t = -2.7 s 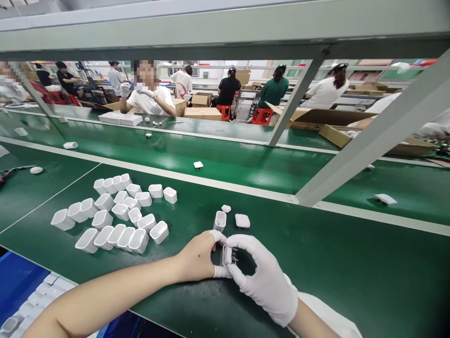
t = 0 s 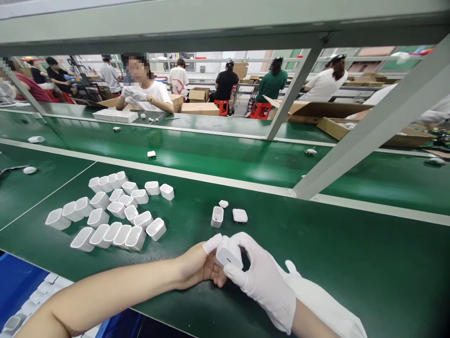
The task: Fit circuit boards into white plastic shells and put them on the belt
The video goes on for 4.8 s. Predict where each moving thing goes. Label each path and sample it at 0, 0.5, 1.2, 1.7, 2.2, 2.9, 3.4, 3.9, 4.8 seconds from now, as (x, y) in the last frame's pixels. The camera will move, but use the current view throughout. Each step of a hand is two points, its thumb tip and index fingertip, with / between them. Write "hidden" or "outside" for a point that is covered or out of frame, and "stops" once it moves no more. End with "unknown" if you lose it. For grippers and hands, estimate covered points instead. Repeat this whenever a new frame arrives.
white plastic charger shell: (229, 253) (233, 252) (231, 246) (231, 250) (230, 246) (226, 251) (229, 260) (230, 271) (228, 275)
left hand: (223, 233)/(233, 265) (231, 247)/(226, 249) (233, 256)/(226, 249) (233, 253)/(218, 257) (229, 253)/(223, 244) (234, 277)/(234, 234) (233, 280)/(234, 259) (232, 293)/(226, 273) (231, 301)/(220, 279)
right hand: (225, 265)/(229, 254) (226, 255)/(239, 261) (227, 250)/(232, 250) (235, 243)/(232, 263) (230, 247)/(230, 244) (233, 243)/(225, 233) (231, 266)/(228, 249) (231, 271)/(225, 264) (229, 278)/(228, 275)

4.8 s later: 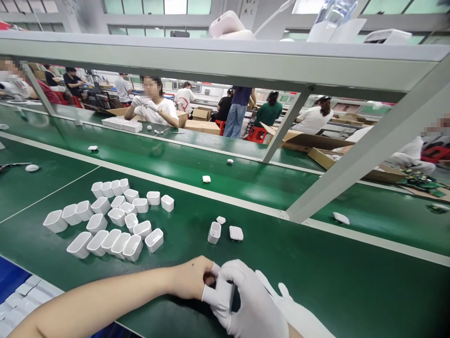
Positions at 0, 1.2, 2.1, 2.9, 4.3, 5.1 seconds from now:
white plastic charger shell: (224, 291) (232, 286) (228, 289) (268, 325) (238, 172) (216, 187)
circuit board with white plug cap: (341, 218) (341, 218) (341, 218) (341, 218) (341, 218) (326, 254)
left hand: (226, 318)/(216, 295) (230, 303)/(226, 281) (227, 320)/(221, 295) (240, 317)/(232, 287) (236, 184)/(234, 171) (254, 218)/(257, 210)
right hand: (224, 294)/(225, 291) (230, 278)/(227, 278) (224, 289)/(226, 292) (235, 286)/(231, 277) (242, 251)/(239, 230) (249, 235)/(263, 219)

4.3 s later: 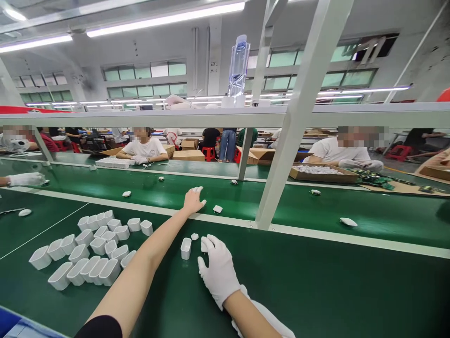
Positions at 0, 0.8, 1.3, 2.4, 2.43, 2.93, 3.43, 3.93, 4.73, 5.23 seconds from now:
white plastic charger shell: (199, 191) (94, 188) stops
white plastic charger shell: (186, 248) (186, 248) (187, 246) (193, 264) (193, 264) (193, 264) (195, 263) (191, 266) (197, 264) (196, 266)
circuit board with white plug cap: (217, 208) (207, 223) (202, 248) (183, 236) (184, 236) (184, 243) (183, 241) (178, 246) (180, 242) (175, 247)
left hand: (206, 201)/(204, 191) (210, 225)/(215, 220) (189, 256)/(195, 231) (189, 275)/(193, 249) (189, 274)/(193, 249) (189, 273)/(193, 248) (187, 273)/(194, 246) (189, 274)/(189, 256) (190, 272)/(190, 256) (191, 275)/(191, 259)
right hand: (205, 258)/(203, 240) (209, 242)/(222, 227) (202, 249)/(207, 232) (203, 239)/(200, 239) (202, 240)/(200, 237) (198, 259)/(199, 241) (195, 250)/(196, 243) (189, 261)/(195, 251) (193, 252)/(196, 240) (195, 263)/(189, 246)

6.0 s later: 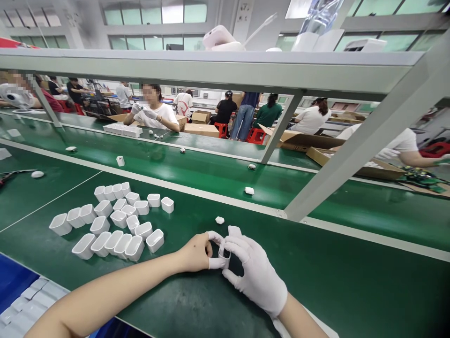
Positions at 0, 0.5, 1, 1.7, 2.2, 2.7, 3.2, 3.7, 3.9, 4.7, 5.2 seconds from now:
white plastic charger shell: (224, 254) (226, 257) (227, 255) (224, 251) (225, 253) (226, 264) (227, 263) (227, 273) (227, 275) (227, 270) (227, 268)
circuit board with white plug cap: (225, 251) (228, 256) (228, 255) (225, 250) (226, 248) (228, 252) (230, 257) (231, 259) (231, 260) (231, 263) hidden
left hand: (224, 264)/(223, 247) (223, 266)/(226, 248) (224, 267)/(227, 247) (222, 263)/(225, 243) (224, 261)/(225, 244) (225, 264)/(226, 251) (226, 267)/(226, 249) (226, 277)/(229, 259) (228, 280)/(228, 264) (230, 278)/(230, 259) (231, 271)/(229, 257)
right hand: (231, 263)/(222, 249) (233, 263)/(226, 232) (231, 254)/(223, 235) (235, 256)/(229, 247) (230, 266)/(229, 242) (229, 261)/(224, 253) (227, 260)/(228, 250) (226, 270)/(223, 265) (227, 272)/(225, 272) (228, 266)/(228, 263) (227, 263)/(227, 255)

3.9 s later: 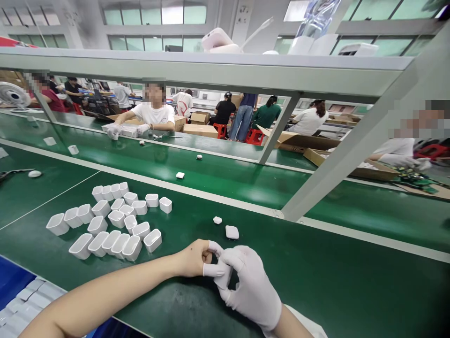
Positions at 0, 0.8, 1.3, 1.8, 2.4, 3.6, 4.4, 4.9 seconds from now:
white plastic charger shell: (224, 274) (224, 269) (224, 267) (225, 271) (222, 275) (224, 253) (225, 251) (226, 266)
left hand: (225, 279)/(225, 263) (227, 277)/(227, 258) (228, 270)/(226, 256) (229, 276)/(227, 261) (228, 276)/(227, 260) (229, 270)/(227, 242) (224, 267)/(228, 243) (231, 286)/(226, 253)
right hand: (224, 271)/(222, 270) (225, 265)/(225, 262) (223, 262)/(224, 254) (225, 265)/(224, 264) (222, 264)/(222, 267) (228, 248)/(215, 243) (225, 261)/(226, 241) (217, 274)/(220, 254)

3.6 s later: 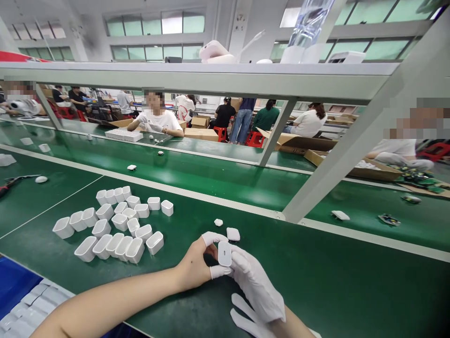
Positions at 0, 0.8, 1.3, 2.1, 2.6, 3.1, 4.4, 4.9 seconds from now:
white plastic charger shell: (224, 253) (227, 252) (228, 266) (234, 268) (233, 268) (228, 258) (236, 220) (232, 193)
left hand: (229, 271)/(227, 244) (224, 268)/(228, 244) (231, 285)/(226, 254) (234, 275)/(224, 270) (232, 272)/(222, 270) (223, 269)/(223, 249) (216, 258)/(218, 243) (173, 238)/(177, 240)
right hand: (228, 248)/(215, 244) (226, 262)/(227, 243) (218, 275)/(220, 255) (238, 261)/(235, 274) (238, 259)/(234, 277) (235, 244)/(224, 276) (258, 214)/(258, 212) (233, 196)/(238, 194)

